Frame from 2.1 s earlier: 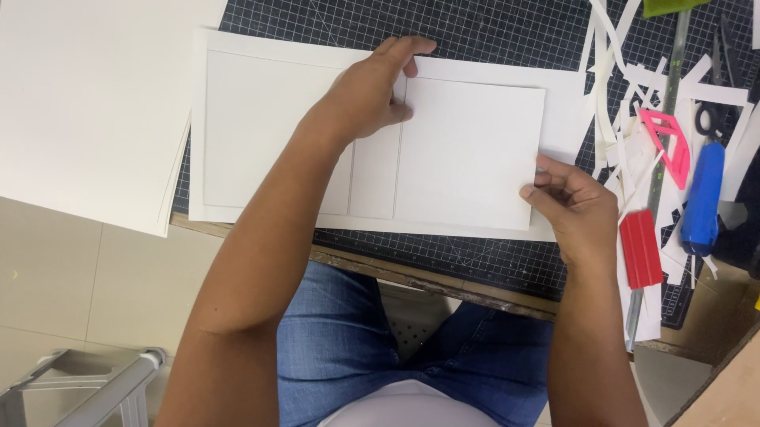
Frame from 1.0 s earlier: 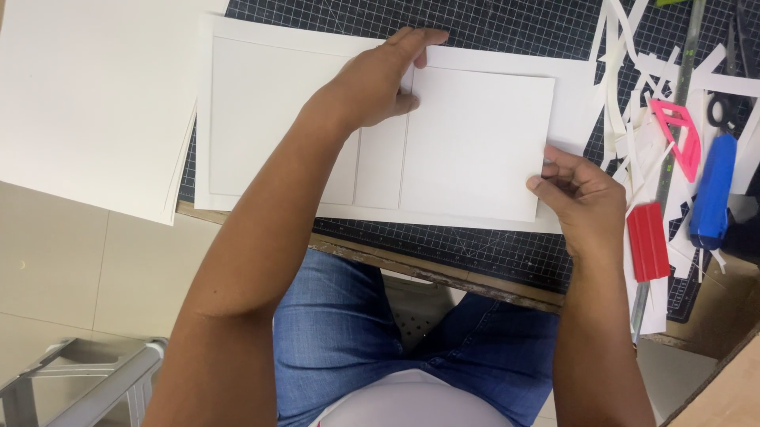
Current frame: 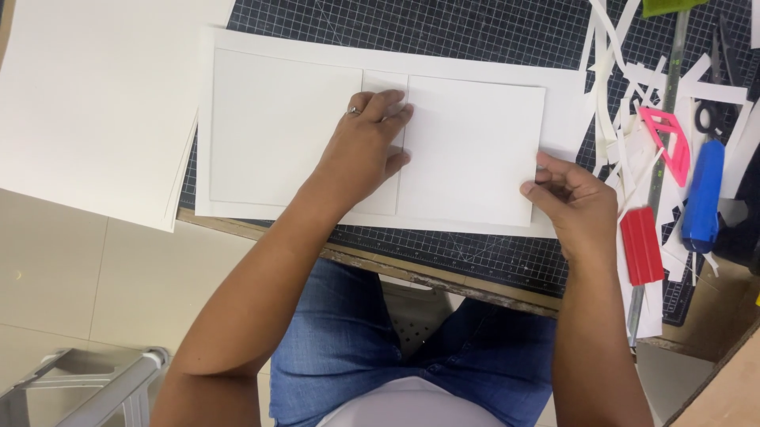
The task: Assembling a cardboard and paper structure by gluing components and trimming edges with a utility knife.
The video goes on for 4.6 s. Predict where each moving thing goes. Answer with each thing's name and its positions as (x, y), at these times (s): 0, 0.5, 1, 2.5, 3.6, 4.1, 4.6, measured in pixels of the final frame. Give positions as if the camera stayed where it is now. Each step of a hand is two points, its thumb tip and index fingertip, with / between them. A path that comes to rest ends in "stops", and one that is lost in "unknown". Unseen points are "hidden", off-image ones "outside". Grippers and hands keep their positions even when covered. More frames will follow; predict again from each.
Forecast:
left hand: (403, 154)/(407, 110) (402, 155)/(406, 110) (406, 185)/(406, 111) (402, 186)/(409, 123) (398, 212)/(410, 114) stops
right hand: (525, 189)/(540, 156) (525, 188)/(537, 157) (513, 194)/(535, 159) (511, 206)/(521, 116) (514, 229)/(521, 111) (511, 228)/(513, 112) (510, 225)/(510, 103)

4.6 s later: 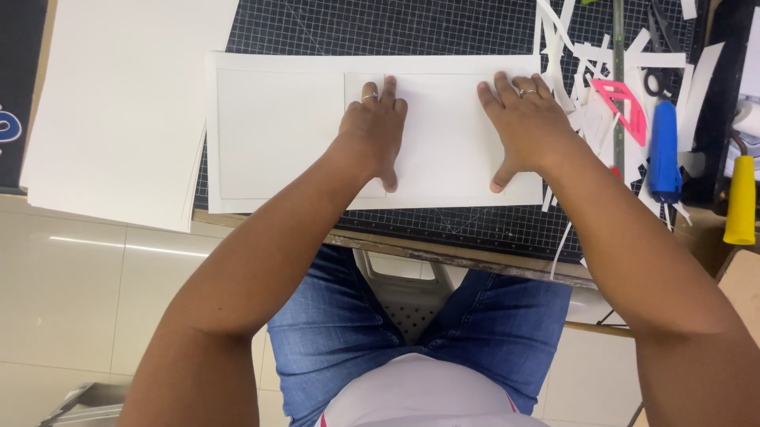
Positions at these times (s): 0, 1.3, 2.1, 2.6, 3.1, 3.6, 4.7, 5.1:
square white cardboard panel: (445, 135) (445, 135) (445, 135) (445, 135) (445, 135) (445, 135) (441, 199) (453, 199)
long white paper sheet with glued boards: (374, 132) (374, 132) (374, 132) (374, 132) (374, 132) (374, 132) (377, 184) (381, 186)
left hand: (390, 193)/(396, 103) (480, 201)/(469, 97) (455, 144)/(420, 84) (437, 144)/(421, 86) (437, 156)/(431, 110) (323, 269)/(317, 166) (291, 253)/(267, 200) (316, 248)/(304, 203)
right hand: (495, 195)/(480, 86) (496, 196)/(483, 86) (499, 194)/(489, 84) (496, 193)/(492, 77) (494, 196)/(496, 84) (481, 211)/(471, 166) (473, 271)/(457, 245) (498, 272)/(470, 242)

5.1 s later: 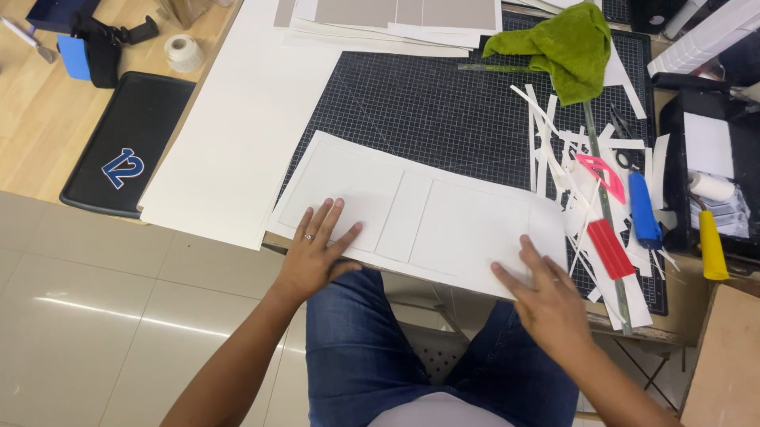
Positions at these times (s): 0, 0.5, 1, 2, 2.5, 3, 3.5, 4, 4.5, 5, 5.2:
long white paper sheet with glued boards: (418, 219) (436, 201) (401, 187) (395, 188) stops
red plastic squeegee: (610, 249) (610, 249) (611, 245) (613, 237) (428, 212) (408, 138) (418, 230) (436, 205) (448, 150) (470, 150) (465, 134)
left hand: (364, 267)/(362, 224) (349, 179)/(339, 176) (323, 132)/(329, 125) (361, 312)/(355, 284) (397, 172)/(391, 148) (396, 173)/(388, 150) (397, 173)/(388, 150) (400, 174)/(393, 151) (413, 173)/(401, 147) stops
right hand: (515, 298)/(491, 262) (582, 209)/(570, 197) (525, 128)/(528, 111) (610, 239)/(630, 231) (432, 211)/(426, 202) (417, 141)/(412, 130) (425, 223)/(420, 219) (441, 203)/(437, 198) (456, 154)/(454, 145) (479, 151)/(475, 141) (476, 138)/(472, 125)

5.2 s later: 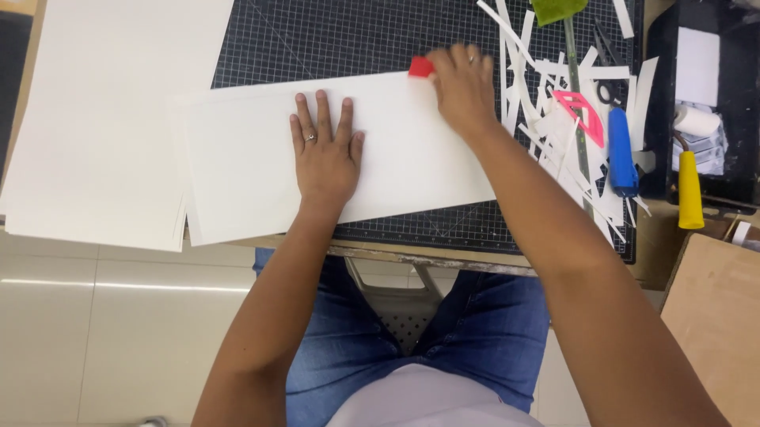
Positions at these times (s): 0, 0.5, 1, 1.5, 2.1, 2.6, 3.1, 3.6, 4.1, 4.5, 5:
red plastic squeegee: (423, 66) (443, 189) (389, 198) (405, 195) (361, 144) (402, 91) (351, 96) (358, 147) (418, 158) (423, 121) (464, 79)
left hand: (361, 134)/(347, 98) (360, 132)/(346, 96) (364, 139)/(351, 97) (361, 140)/(349, 99) (333, 140)/(322, 106) stops
right hand: (435, 76)/(429, 59) (457, 189)/(447, 183) (404, 199)/(392, 194) (429, 198)/(400, 191) (370, 148)/(365, 141) (394, 97)/(413, 103) (344, 104)/(361, 111) (352, 155)/(368, 164) (409, 169)/(426, 175) (419, 128)/(429, 133) (458, 86)/(472, 89)

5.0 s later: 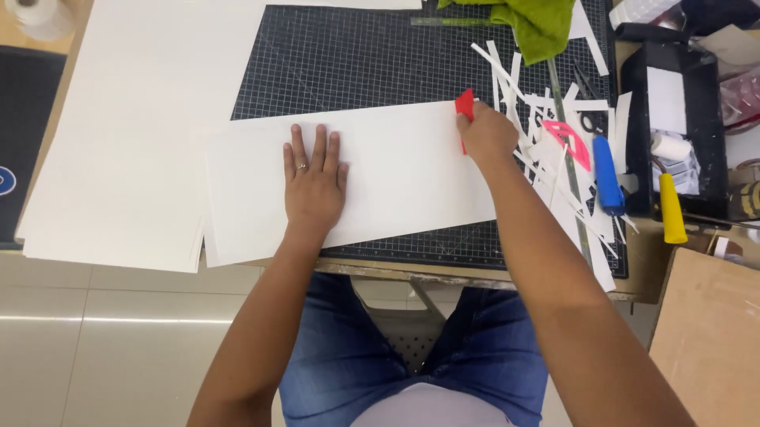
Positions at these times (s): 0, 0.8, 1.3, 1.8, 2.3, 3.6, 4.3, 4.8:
red plastic squeegee: (464, 111) (359, 157) (372, 188) (485, 184) (466, 140) (433, 116) (382, 108) (358, 94)
left hand: (346, 164)/(335, 136) (348, 165)/(336, 137) (348, 165)/(336, 137) (417, 167)/(408, 137) (444, 168)/(432, 137) (406, 171)/(392, 138) (395, 179)/(383, 143) (387, 175)/(374, 137)
right hand: (459, 118)/(472, 120) (355, 171)/(365, 166) (366, 201)/(376, 199) (479, 192)/(490, 195) (461, 147)/(472, 153) (441, 118)/(439, 112) (390, 112)/(388, 104) (365, 103)/(358, 80)

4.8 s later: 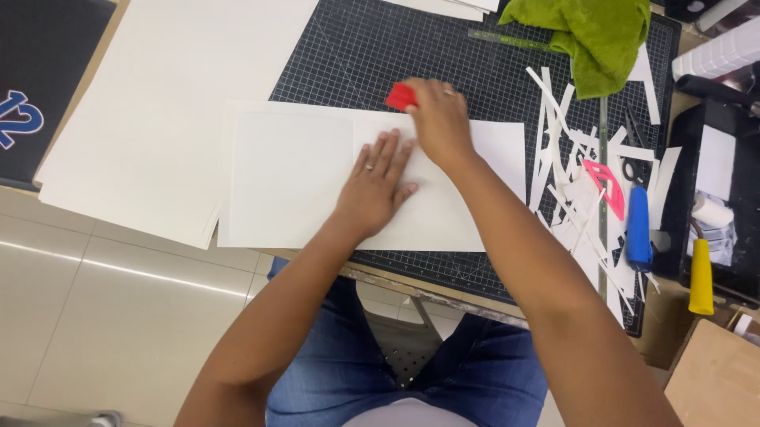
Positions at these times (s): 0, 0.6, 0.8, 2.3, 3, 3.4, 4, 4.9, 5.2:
long white paper sheet with glued boards: (374, 180) (374, 180) (374, 180) (374, 180) (365, 214) (370, 235) (366, 176) stops
red plastic squeegee: (403, 97) (393, 131) (389, 222) (479, 170) (650, 229) (646, 241) stops
L-shaped metal ruler: (603, 180) (603, 180) (603, 180) (603, 180) (603, 180) (604, 192) (605, 191) (502, 172) (499, 172)
left hand: (417, 186)/(410, 145) (374, 168)/(371, 136) (376, 170)/(372, 138) (430, 188)/(429, 155) (391, 307)/(428, 252) (371, 283)/(416, 271) (449, 166)/(451, 116) (472, 196)/(484, 163) (497, 208)/(495, 167)
right hand: (408, 108)/(405, 83) (409, 144)/(398, 132) (406, 230)/(394, 219) (491, 174)/(486, 169) (641, 242)/(673, 217) (612, 308)/(629, 303) (615, 324)/(623, 317) (484, 344)/(506, 314) (473, 345)/(492, 309)

